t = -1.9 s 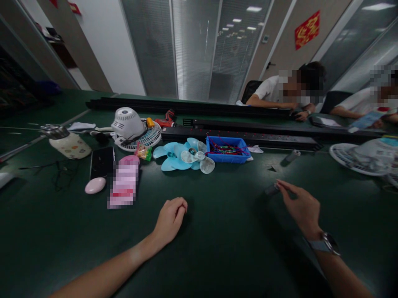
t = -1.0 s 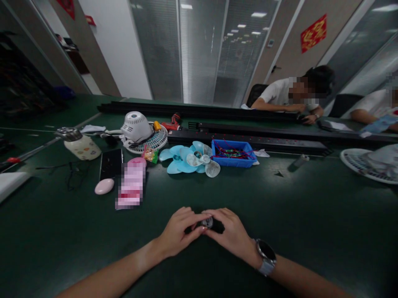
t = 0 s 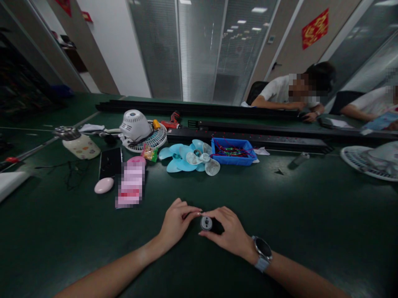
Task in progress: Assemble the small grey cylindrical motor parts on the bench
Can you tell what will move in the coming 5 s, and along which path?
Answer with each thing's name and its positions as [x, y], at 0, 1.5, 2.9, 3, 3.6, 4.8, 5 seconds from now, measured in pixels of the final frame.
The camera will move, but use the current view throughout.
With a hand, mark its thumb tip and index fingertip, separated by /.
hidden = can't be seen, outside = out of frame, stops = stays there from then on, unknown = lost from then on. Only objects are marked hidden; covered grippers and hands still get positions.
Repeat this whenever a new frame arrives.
grey cylindrical motor body: [206, 223] [283, 194] [283, 194] [283, 194] [212, 216] [262, 195] [286, 195]
left hand: [199, 211]/[202, 212] [187, 209]/[190, 217] [188, 209]/[190, 219] [188, 210]/[190, 220] [198, 216]/[205, 207] [198, 211]/[201, 206] [198, 211]/[201, 206]
right hand: [202, 237]/[203, 219] [203, 215]/[201, 211] [293, 191]/[290, 188] [289, 192]/[289, 188] [210, 224]/[206, 199] [258, 198]/[269, 178] [279, 196]/[295, 182]

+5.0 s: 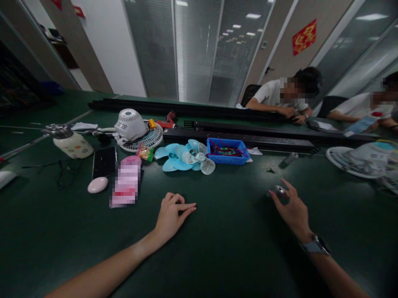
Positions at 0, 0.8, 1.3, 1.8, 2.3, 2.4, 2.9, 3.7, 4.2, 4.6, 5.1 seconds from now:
grey cylindrical motor body: [276, 192] [273, 192] [273, 192] [273, 192] [273, 192] [273, 192] [273, 191] [201, 211] [200, 214] [202, 211] [271, 189]
left hand: [193, 209]/[197, 204] [184, 198]/[189, 200] [184, 199]/[188, 201] [185, 199]/[188, 201] [185, 199]/[188, 201] [185, 199]/[188, 201] [185, 200]/[188, 202] [195, 213]/[201, 206] [198, 211]/[201, 208] [193, 205]/[195, 203] [195, 208]/[196, 204]
right hand: [270, 193]/[284, 179] [195, 211]/[194, 205] [223, 190]/[219, 186] [280, 188]/[279, 186] [280, 189]/[280, 187] [279, 189]/[280, 187] [269, 192]/[281, 185] [199, 220]/[200, 202] [197, 223]/[197, 207] [198, 221]/[198, 205] [266, 190]/[272, 182]

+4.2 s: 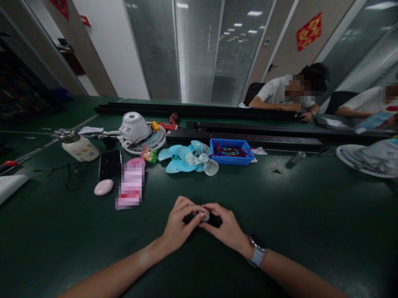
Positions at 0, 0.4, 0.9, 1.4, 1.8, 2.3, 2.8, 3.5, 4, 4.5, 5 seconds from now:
grey cylindrical motor body: [205, 216] [206, 214] [278, 190] [281, 190] [281, 190] [281, 190] [281, 190] [281, 190] [207, 212] [205, 216] [204, 220]
left hand: [202, 214]/[205, 211] [197, 207]/[199, 205] [199, 210]/[201, 206] [189, 198]/[186, 205] [187, 198]/[185, 205] [187, 200]/[185, 207] [185, 202]/[190, 205] [185, 205]/[183, 217] [187, 204]/[189, 215] [200, 218]/[210, 209] [199, 217]/[204, 216]
right hand: [201, 226]/[202, 209] [202, 223]/[202, 207] [273, 191]/[279, 183] [268, 190]/[280, 179] [197, 217]/[195, 208] [284, 182]/[282, 179] [288, 186]/[286, 185] [277, 190]/[284, 186] [206, 221]/[205, 207] [205, 224]/[204, 203] [202, 231]/[202, 208]

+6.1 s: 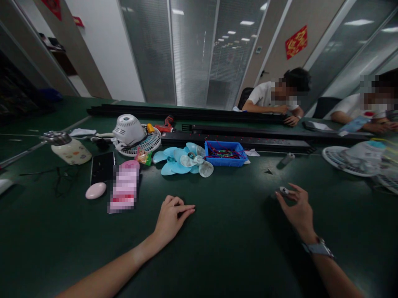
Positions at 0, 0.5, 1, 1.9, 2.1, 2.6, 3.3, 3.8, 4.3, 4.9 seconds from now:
grey cylindrical motor body: [280, 194] [278, 194] [278, 194] [278, 194] [278, 194] [278, 194] [224, 204] [197, 222] stops
left hand: [193, 211]/[196, 206] [186, 202]/[191, 199] [187, 203]/[190, 202] [187, 204]/[190, 201] [187, 204]/[190, 201] [187, 204]/[190, 202] [193, 211]/[196, 202] [195, 220]/[198, 220] [191, 215]/[194, 221] [189, 207]/[191, 209]
right hand: [276, 194]/[291, 184] [213, 211]/[210, 197] [196, 212]/[196, 209] [285, 186]/[286, 188] [284, 187]/[286, 189] [282, 188]/[287, 194] [222, 210]/[223, 198] [195, 227]/[189, 210] [193, 229]/[187, 211] [191, 231]/[188, 210]

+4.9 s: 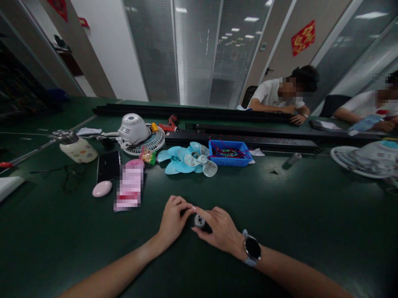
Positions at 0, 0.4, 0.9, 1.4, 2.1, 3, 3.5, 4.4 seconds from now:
grey cylindrical motor body: [200, 221] [250, 197] [281, 194] [282, 194] [282, 194] [282, 194] [282, 194] hidden
left hand: [194, 206]/[195, 209] [196, 210]/[198, 210] [196, 208]/[198, 205] [189, 201]/[191, 199] stops
right hand: [196, 231]/[193, 209] [248, 199]/[247, 188] [279, 193]/[284, 184] [214, 209]/[209, 205] [194, 212]/[193, 211] [291, 187]/[290, 188] [288, 188]/[287, 189] unknown

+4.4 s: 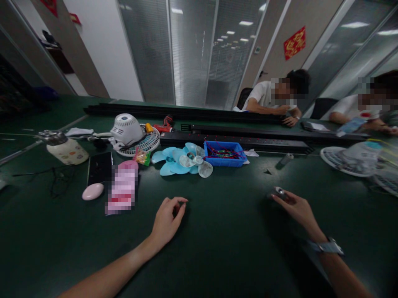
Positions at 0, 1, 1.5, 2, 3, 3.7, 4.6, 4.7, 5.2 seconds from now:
grey cylindrical motor body: hidden [202, 219] [202, 219] [203, 220] [203, 221] [205, 225] [205, 224] [205, 224] [214, 215]
left hand: [184, 206]/[186, 202] [194, 223]/[201, 211] [202, 225]/[209, 213] [200, 223]/[201, 215] [200, 222]/[197, 218] [203, 221]/[205, 212] [195, 211]/[195, 208] stops

